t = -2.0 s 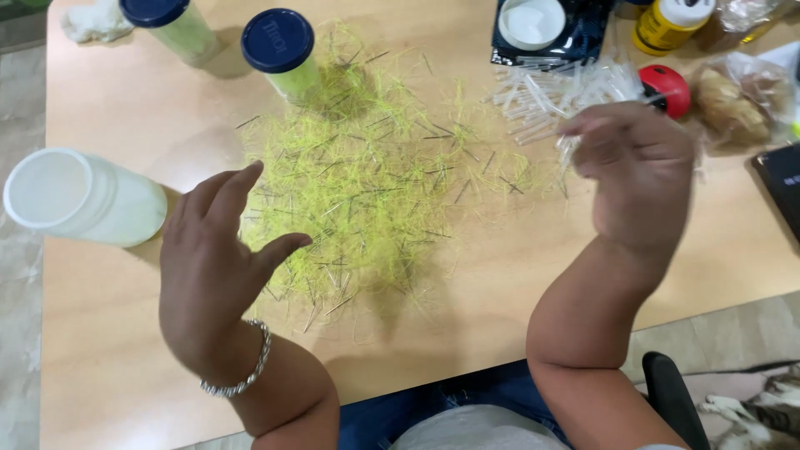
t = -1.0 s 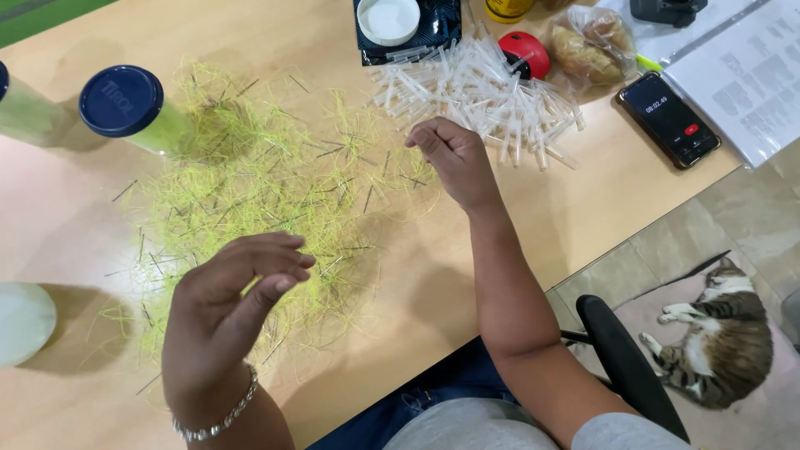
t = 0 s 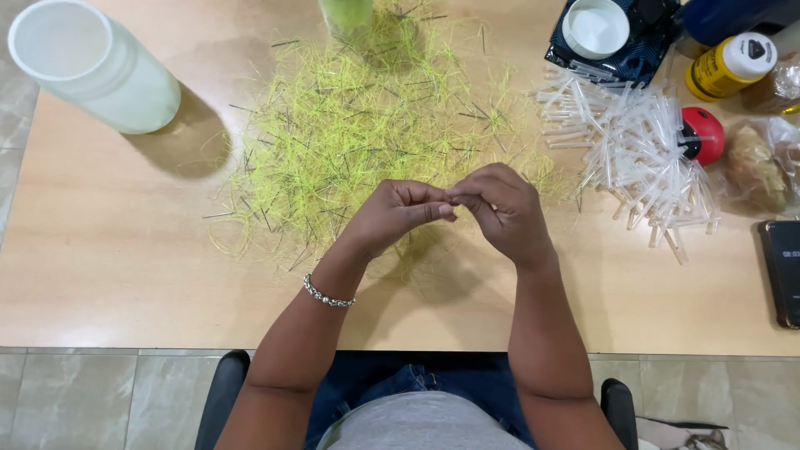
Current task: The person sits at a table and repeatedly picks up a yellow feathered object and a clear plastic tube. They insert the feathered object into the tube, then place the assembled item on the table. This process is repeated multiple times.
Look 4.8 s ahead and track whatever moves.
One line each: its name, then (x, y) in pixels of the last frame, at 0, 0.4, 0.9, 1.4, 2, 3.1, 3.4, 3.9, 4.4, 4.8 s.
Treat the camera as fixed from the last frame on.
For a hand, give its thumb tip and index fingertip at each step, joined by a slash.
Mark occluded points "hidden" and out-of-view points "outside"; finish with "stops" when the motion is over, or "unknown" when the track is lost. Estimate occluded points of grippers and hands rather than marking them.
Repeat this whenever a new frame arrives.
yellow thread with metal needle: (450, 200) (468, 192) (450, 193) (427, 185) (441, 178) (455, 202) (460, 210) (430, 199) (428, 181) (472, 191)
left hand: (450, 206)/(457, 196) (454, 212)/(469, 193) (434, 191)/(447, 176) (420, 178)/(417, 141) (418, 179)/(435, 165) (449, 203)/(452, 176) (457, 228)/(466, 203) (426, 210)/(440, 181) (421, 182)/(420, 141) (460, 191)/(479, 186)
right hand: (453, 194)/(452, 189) (492, 170)/(483, 174) (466, 171)/(462, 168) (437, 190)/(435, 189) (512, 163)/(506, 169) (464, 180)/(462, 168) (464, 179)/(460, 171) (468, 196)/(466, 181) (466, 206)/(469, 200) (493, 218)/(491, 214)

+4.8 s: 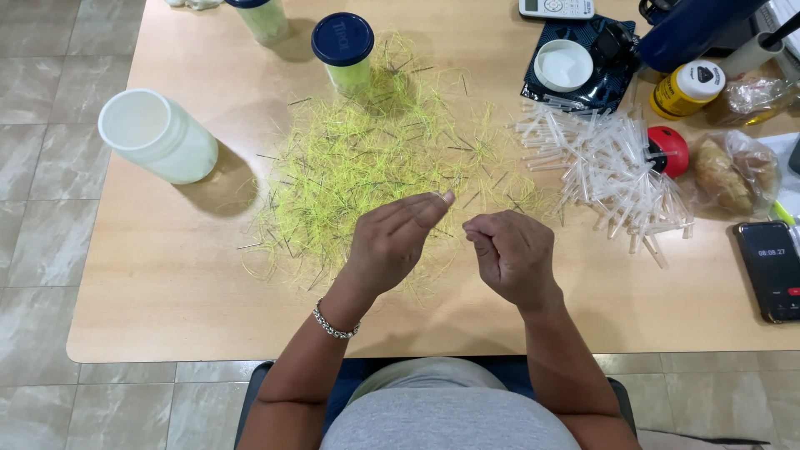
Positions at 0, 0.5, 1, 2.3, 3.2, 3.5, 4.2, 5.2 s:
yellow thread with metal needle: (450, 210) (363, 176) (419, 200) (439, 219) (359, 177) (418, 212) (444, 228) (420, 192)
left hand: (441, 211)/(454, 205) (363, 182)/(361, 162) (416, 211)/(415, 187) (431, 223)/(432, 195) (358, 187)/(356, 169) (411, 217)/(412, 197) (439, 243)/(447, 219) (403, 204)/(421, 186)
right hand: (468, 230)/(468, 227) (759, 218)/(740, 213) (503, 206)/(504, 195) (448, 242)/(436, 255) (782, 275)/(778, 282) (535, 231)/(538, 219) (446, 213)/(440, 208) (522, 240)/(505, 236)

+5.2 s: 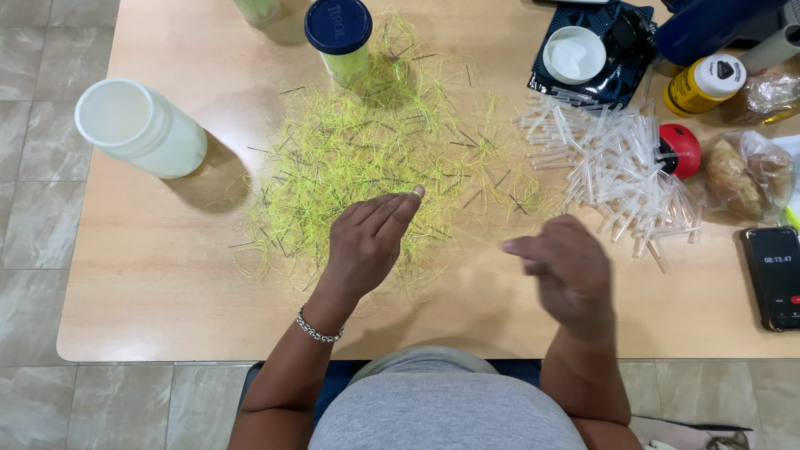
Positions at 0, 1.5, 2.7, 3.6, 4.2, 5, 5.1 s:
yellow thread with metal needle: (419, 200) (428, 219) (430, 222) (430, 220) (423, 220) (442, 227) (442, 227)
left hand: (401, 210)/(421, 193) (429, 232)/(429, 201) (426, 231)/(431, 207) (433, 237)/(432, 207) (429, 234)/(426, 201) (437, 237)/(440, 215) (436, 238)/(440, 213)
right hand: (525, 256)/(508, 250) (443, 230)/(440, 230) (492, 237)/(491, 226) (441, 240)/(442, 241) (444, 247)/(439, 248) (499, 246)/(493, 241) (480, 243)/(479, 231)

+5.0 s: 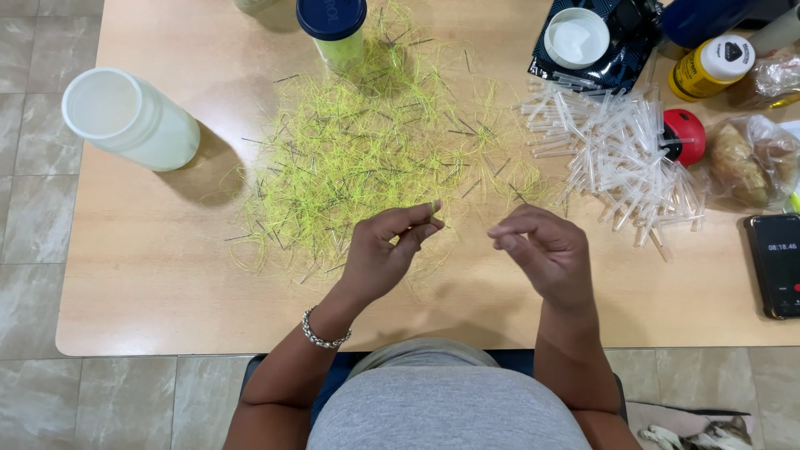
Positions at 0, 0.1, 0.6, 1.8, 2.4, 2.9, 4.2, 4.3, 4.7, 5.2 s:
yellow thread with metal needle: (440, 219) (440, 219) (451, 219) (448, 248) (446, 249) (442, 238) (457, 229) (456, 228) (446, 234) (458, 221)
left hand: (435, 229)/(438, 206) (434, 230)/(438, 205) (435, 233)/(449, 225) (439, 262)/(450, 241) (441, 260)/(452, 243) (442, 259)/(436, 234) (449, 230)/(451, 225) (447, 230)/(449, 225) (442, 228)/(442, 227) (444, 224)/(444, 221)
right hand: (499, 238)/(491, 232) (478, 235)/(477, 223) (458, 220)/(467, 208) (462, 236)/(454, 249) (465, 236)/(458, 251) (449, 261)/(446, 237) (468, 224)/(467, 226) (467, 224)/(465, 224) (435, 245)/(439, 217) (484, 229)/(499, 208)

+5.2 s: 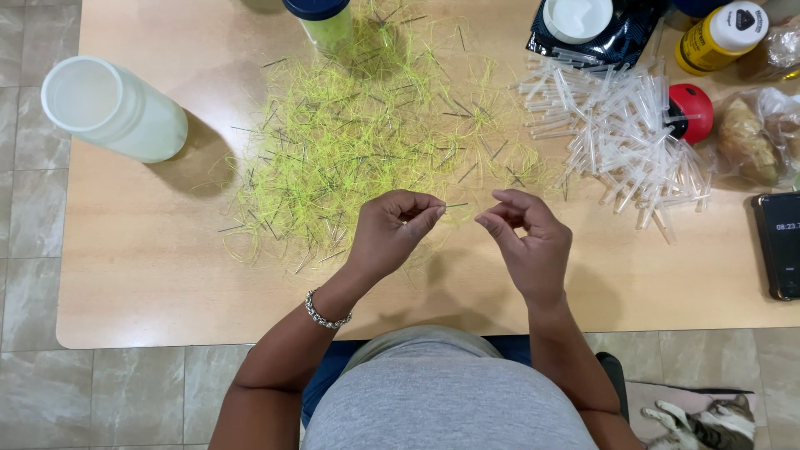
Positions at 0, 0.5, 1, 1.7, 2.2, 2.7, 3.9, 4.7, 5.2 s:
yellow thread with metal needle: (454, 207) (459, 212) (457, 217) (463, 232) (462, 230) (463, 230) (449, 219) (460, 222) (517, 209)
left hand: (439, 211)/(440, 208) (444, 215)/(444, 207) (439, 221)/(440, 216) (447, 237)/(448, 230) (446, 233)/(450, 226) (446, 232)/(449, 222) (444, 224)/(445, 223) (458, 227)/(462, 229) (515, 208)/(510, 207)
right hand: (480, 215)/(496, 193) (476, 219)/(481, 204) (487, 219)/(492, 205) (485, 220)/(485, 220) (476, 221)/(478, 215) (477, 223)/(476, 222) (453, 230)/(454, 215) (462, 223)/(462, 229) (529, 201)/(525, 204)

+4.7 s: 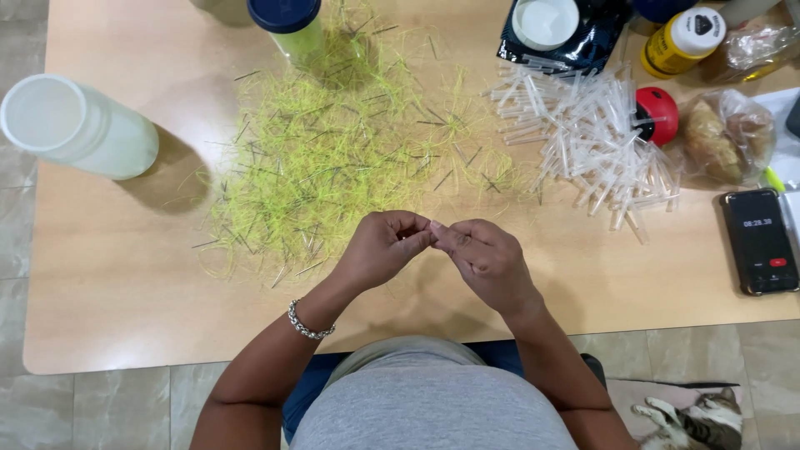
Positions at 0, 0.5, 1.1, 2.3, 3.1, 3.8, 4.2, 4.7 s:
yellow thread with metal needle: (431, 233) (489, 217) (526, 191) (453, 202) (423, 205) (424, 209) (414, 210) (419, 218)
clear plastic tube: hidden hidden hidden (416, 191) (407, 204) (419, 209) (412, 210) (409, 217)
left hand: (430, 237)/(434, 239) (487, 216)/(483, 215) (507, 92)/(502, 94) (417, 194)/(422, 184) (410, 207)/(414, 196) (398, 209)/(404, 198) (401, 214)/(406, 202) (394, 222)/(407, 216)
right hand: (432, 233)/(432, 240) (500, 209)/(496, 212) (536, 188)/(532, 191) (465, 200)/(467, 202) (427, 201)/(430, 200) (418, 219)/(427, 185) (423, 209)/(423, 203) (415, 226)/(416, 202)

